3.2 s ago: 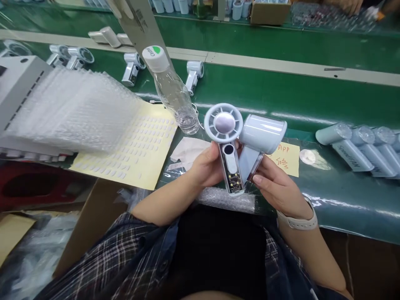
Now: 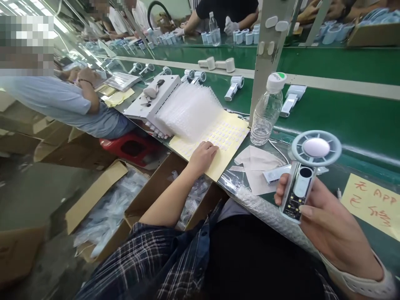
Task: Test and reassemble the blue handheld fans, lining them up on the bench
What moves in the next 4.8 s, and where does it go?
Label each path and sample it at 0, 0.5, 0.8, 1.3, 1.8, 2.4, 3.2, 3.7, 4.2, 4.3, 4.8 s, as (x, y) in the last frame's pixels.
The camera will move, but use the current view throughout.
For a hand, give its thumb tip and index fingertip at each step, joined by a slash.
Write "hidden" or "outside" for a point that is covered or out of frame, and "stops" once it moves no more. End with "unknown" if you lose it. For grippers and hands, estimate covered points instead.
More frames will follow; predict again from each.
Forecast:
light blue handheld fan: (278, 173) (278, 173) (278, 173) (278, 173) (278, 173) (278, 173) (278, 173) (278, 173) (278, 173) (278, 173) (349, 155)
light blue handheld fan: (308, 169) (293, 164) (299, 165) (300, 168) (303, 177) (341, 191) (291, 184) (311, 197) hidden hidden hidden
light blue handheld fan: (292, 99) (292, 99) (292, 99) (292, 99) (292, 99) (292, 99) (292, 99) (292, 99) (328, 106) (327, 105) (383, 167)
bubble wrap bag: hidden hidden hidden hidden (188, 112) (248, 144) (263, 165) (306, 182) hidden hidden hidden
left hand: (215, 151)/(219, 152) (273, 193)/(263, 192) (289, 199)/(274, 198) (283, 195)/(267, 187) (168, 119)/(167, 120) (288, 166)/(292, 169) (294, 163)/(315, 152) (285, 170)/(320, 137) (246, 153)/(250, 142) (281, 175)/(278, 154) (340, 147)/(333, 158)
right hand: (298, 200)/(288, 173) (284, 193)/(278, 169) (287, 197)/(284, 168) (276, 195)/(282, 174) (285, 191)/(288, 176) (330, 204)/(331, 196) (295, 198)/(294, 184) (313, 294)/(275, 215) (310, 126)/(315, 117) (306, 122)/(310, 117) (376, 190)/(356, 173)

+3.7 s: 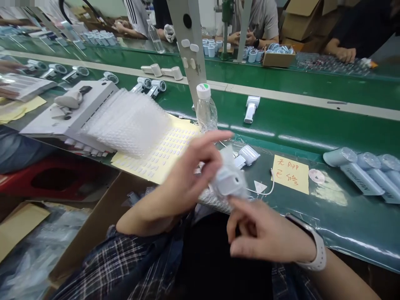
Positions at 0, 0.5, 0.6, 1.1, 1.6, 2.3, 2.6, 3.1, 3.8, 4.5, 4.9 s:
light blue handheld fan: (246, 157) (246, 157) (246, 157) (253, 144) (238, 141) (231, 141) (231, 142) (227, 144) (222, 148) (258, 152) (261, 151)
light blue handheld fan: (251, 108) (253, 109) (253, 109) (275, 148) (259, 139) (246, 132) (248, 133) (245, 133) (245, 132) (298, 152) (308, 158)
white charging cable: (262, 193) (262, 193) (262, 193) (262, 193) (254, 199) (237, 191) (233, 190) (233, 192) (246, 192) (232, 145) (232, 145)
left hand: (209, 165)/(216, 135) (184, 156)/(190, 146) (224, 169)/(221, 152) (251, 140)/(256, 148) (216, 130)/(249, 146) (215, 142)/(240, 154) (217, 142)/(243, 158) (213, 146)/(239, 157) (207, 153)/(234, 163) (261, 163)/(258, 162) (268, 176)/(265, 158)
right hand: (235, 257)/(214, 205) (246, 126)/(249, 119) (244, 122)/(246, 118) (278, 165)/(269, 156) (252, 181)/(252, 183) (247, 179)/(244, 191) (245, 181)/(243, 194) (248, 177)/(243, 191) (253, 178)/(250, 192) (275, 177)/(275, 167) (286, 178)/(286, 169)

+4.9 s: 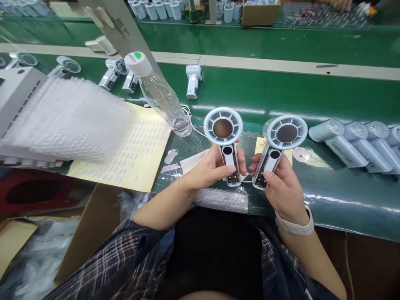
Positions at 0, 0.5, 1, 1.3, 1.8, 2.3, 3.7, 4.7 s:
light blue handheld fan: (226, 142) (233, 142) (227, 138) (232, 140) (235, 143) (228, 143) (241, 151) (238, 177)
light blue handheld fan: (279, 146) (270, 145) (263, 149) (260, 148) (268, 149) (266, 151) (281, 157) (277, 184)
left hand: (238, 170)/(237, 147) (242, 169)/(240, 155) (234, 153)/(230, 146) (240, 155)/(234, 149) (241, 159)/(236, 149) (225, 142)/(228, 140) (235, 169)/(233, 151) (239, 173)/(248, 168)
right hand: (262, 167)/(264, 155) (256, 166)/(256, 153) (255, 162)/(255, 155) (253, 160)/(251, 155) (259, 161)/(256, 156) (277, 152)/(252, 156) (289, 157)/(278, 146) (255, 192)/(271, 166)

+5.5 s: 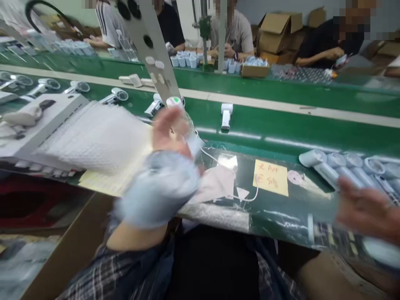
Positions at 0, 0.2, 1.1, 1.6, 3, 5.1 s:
light blue handheld fan: (204, 160) (189, 150) (179, 176) (200, 189) (187, 179) outside
light blue handheld fan: (324, 194) (343, 195) (197, 169) (209, 205) (204, 180) outside
white wiping cloth: (216, 183) (216, 183) (225, 170) (229, 174) (213, 153) (213, 153)

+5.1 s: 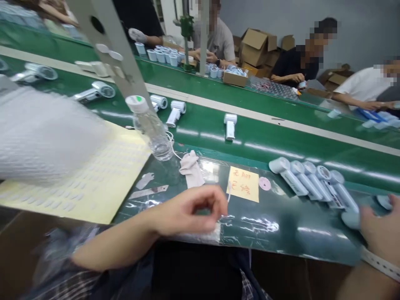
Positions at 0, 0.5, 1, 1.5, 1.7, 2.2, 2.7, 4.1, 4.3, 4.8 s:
light blue handheld fan: (231, 126) (199, 113) (221, 140) (222, 163) (213, 153) (207, 155) (206, 155) (257, 177) (259, 182) (233, 175)
light blue handheld fan: (176, 112) (176, 112) (194, 135) (193, 174) (179, 169) (157, 173) (150, 179) (200, 190) (209, 198) (209, 198)
white charging cable: (216, 209) (216, 209) (216, 209) (212, 213) (207, 222) (184, 222) (182, 222) (169, 211) stops
left hand: (218, 227)/(219, 218) (199, 169)/(205, 176) (186, 149)/(197, 154) (181, 166)/(210, 172) (161, 156)/(200, 169) (147, 158)/(188, 174) (138, 169)/(186, 178) (217, 173)/(219, 179) (216, 185)/(212, 165) (124, 174)/(130, 173)
right hand: (331, 187)/(335, 178) (181, 123)/(189, 123) (200, 157)/(204, 147) (222, 189)/(226, 194) (215, 201)/(216, 198) (194, 210)/(196, 221) (192, 213)/(193, 226) (225, 217)/(235, 198) (231, 215)/(234, 199) (213, 208)/(213, 194)

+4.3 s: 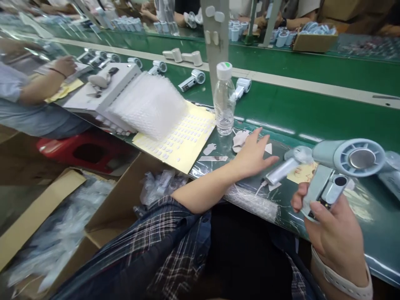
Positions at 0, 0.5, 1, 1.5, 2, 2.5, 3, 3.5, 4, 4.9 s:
light blue handheld fan: (339, 173) (301, 159) (308, 165) (306, 167) (292, 168) (285, 168) (296, 179) (244, 168) (247, 159) (226, 158)
bubble wrap bag: hidden hidden hidden hidden (154, 104) (129, 90) (220, 146) (219, 153) (232, 118) (206, 159)
small white sticker: hidden hidden (214, 149) (274, 193) (274, 200) (270, 198) hidden hidden hidden hidden
left hand: (280, 164)/(275, 144) (195, 139)/(197, 140) (216, 147)/(213, 150) (284, 193)/(260, 190) (165, 116)/(157, 115) (136, 118)/(119, 121) (240, 169)/(238, 171) (227, 151)/(224, 143) (235, 176)/(256, 170) (213, 142)/(208, 124)
right hand: (308, 194)/(310, 180) (287, 181)/(284, 169) (290, 190)/(287, 173) (283, 191)/(290, 172) (278, 194)/(275, 177) (275, 196)/(268, 179) (283, 198)/(290, 187) (249, 183)/(249, 170) (267, 176)/(247, 175) (238, 163)/(246, 156)

